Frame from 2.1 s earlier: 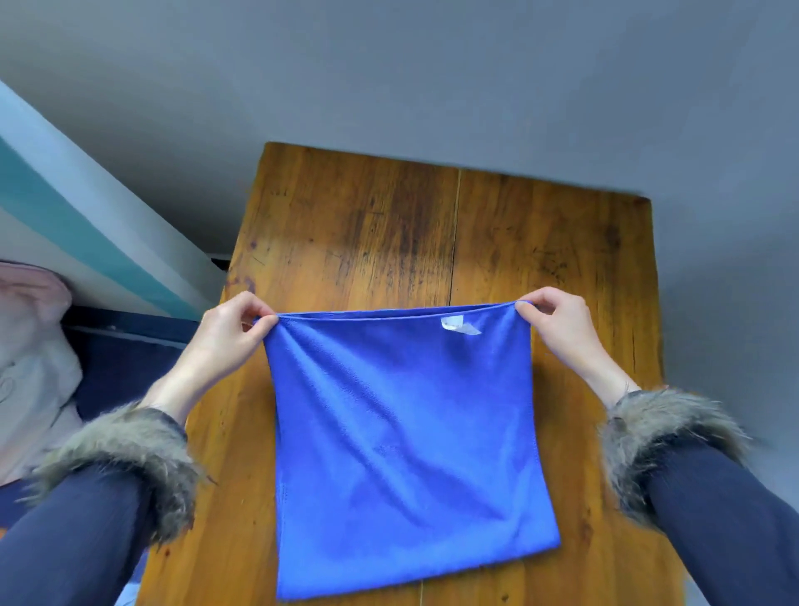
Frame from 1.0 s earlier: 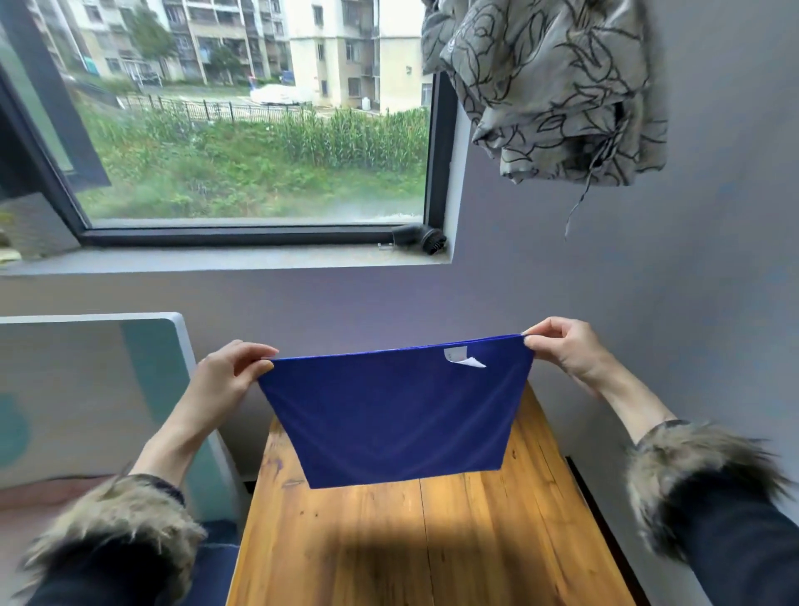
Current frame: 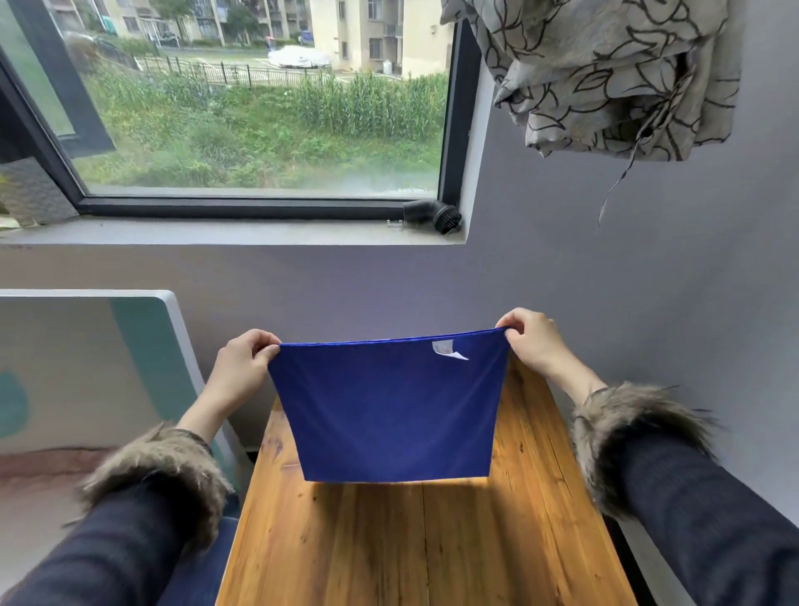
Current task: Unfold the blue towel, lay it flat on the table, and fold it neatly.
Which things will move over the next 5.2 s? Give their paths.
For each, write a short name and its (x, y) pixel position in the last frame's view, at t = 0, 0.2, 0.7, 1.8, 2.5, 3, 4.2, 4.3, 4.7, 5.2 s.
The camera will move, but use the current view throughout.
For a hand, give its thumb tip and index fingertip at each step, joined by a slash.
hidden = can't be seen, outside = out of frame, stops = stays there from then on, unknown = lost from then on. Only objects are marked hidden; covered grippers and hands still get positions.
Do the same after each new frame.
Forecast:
blue towel: (393, 407) (396, 372) (412, 388) (414, 518) (413, 516) (412, 521) (416, 517) (415, 516) (410, 515) (414, 509)
left hand: (273, 347)/(280, 348) (288, 314)/(295, 314) (304, 386)/(311, 386) (327, 467)/(329, 468) (364, 481)/(364, 458) (368, 496)/(367, 470) (323, 530)/(316, 531) (323, 528)/(318, 529) (326, 525)/(323, 513) (341, 498)/(347, 479)
right hand: (514, 331)/(495, 331) (514, 305)/(498, 303) (528, 377)/(513, 372) (505, 471)/(500, 468) (456, 468)/(458, 450) (461, 486)/(466, 460) (397, 551)/(404, 513) (396, 552)/(404, 513) (395, 555)/(408, 504) (410, 540)/(421, 494)

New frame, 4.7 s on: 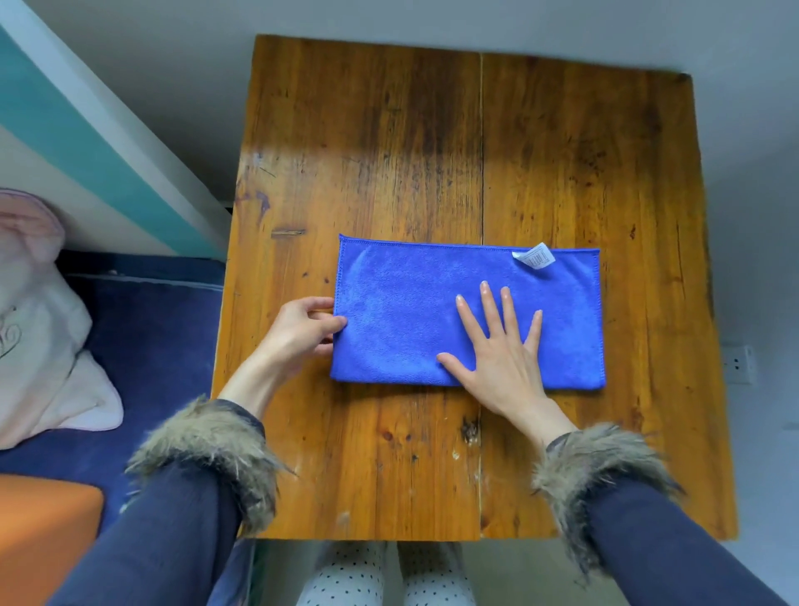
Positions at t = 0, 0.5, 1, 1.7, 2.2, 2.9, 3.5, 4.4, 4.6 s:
blue towel: (468, 314) (487, 313) (541, 312) (544, 318) (538, 316) stops
left hand: (347, 318)/(342, 301) (372, 292)/(380, 264) (570, 314)/(566, 284) (560, 315)/(573, 293) (533, 335)/(524, 299) (552, 309)/(547, 276) (540, 302)/(540, 269) (503, 329)/(512, 298) (491, 305)/(476, 269)
right hand: (441, 356)/(462, 297) (467, 345)/(487, 289) (599, 369)/(586, 355) (596, 345)/(588, 336) (590, 310)/(593, 321) (580, 267)/(579, 277) (571, 300)/(578, 265) (575, 321)/(585, 293) (580, 309)/(598, 301)

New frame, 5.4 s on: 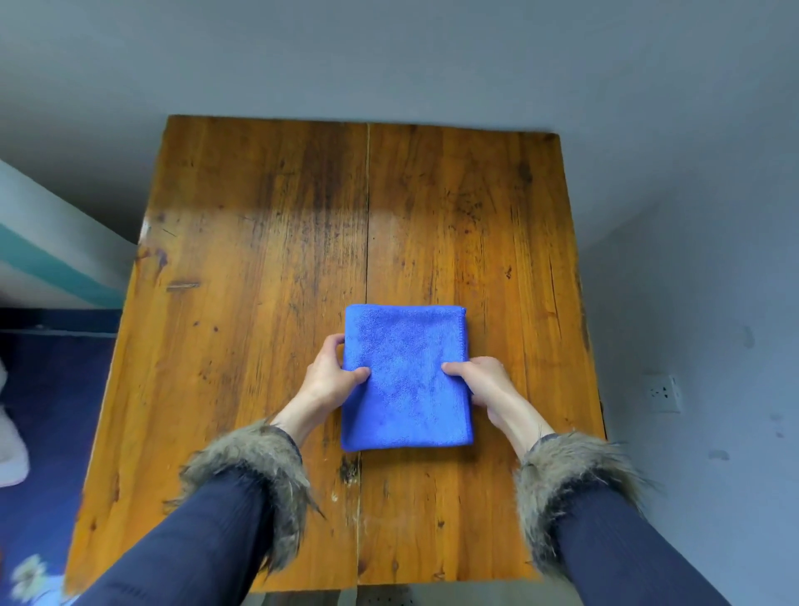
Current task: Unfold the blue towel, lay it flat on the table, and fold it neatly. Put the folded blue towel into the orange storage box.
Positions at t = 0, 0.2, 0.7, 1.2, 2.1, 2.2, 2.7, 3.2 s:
blue towel: (406, 376) (398, 389) (316, 430) outside outside outside outside outside
left hand: (367, 369)/(351, 339) (353, 387)/(341, 355) (253, 444)/(228, 403) outside outside outside outside outside
right hand: (442, 368)/(444, 370) (434, 375)/(440, 377) (372, 391)/(376, 382) outside outside outside outside outside

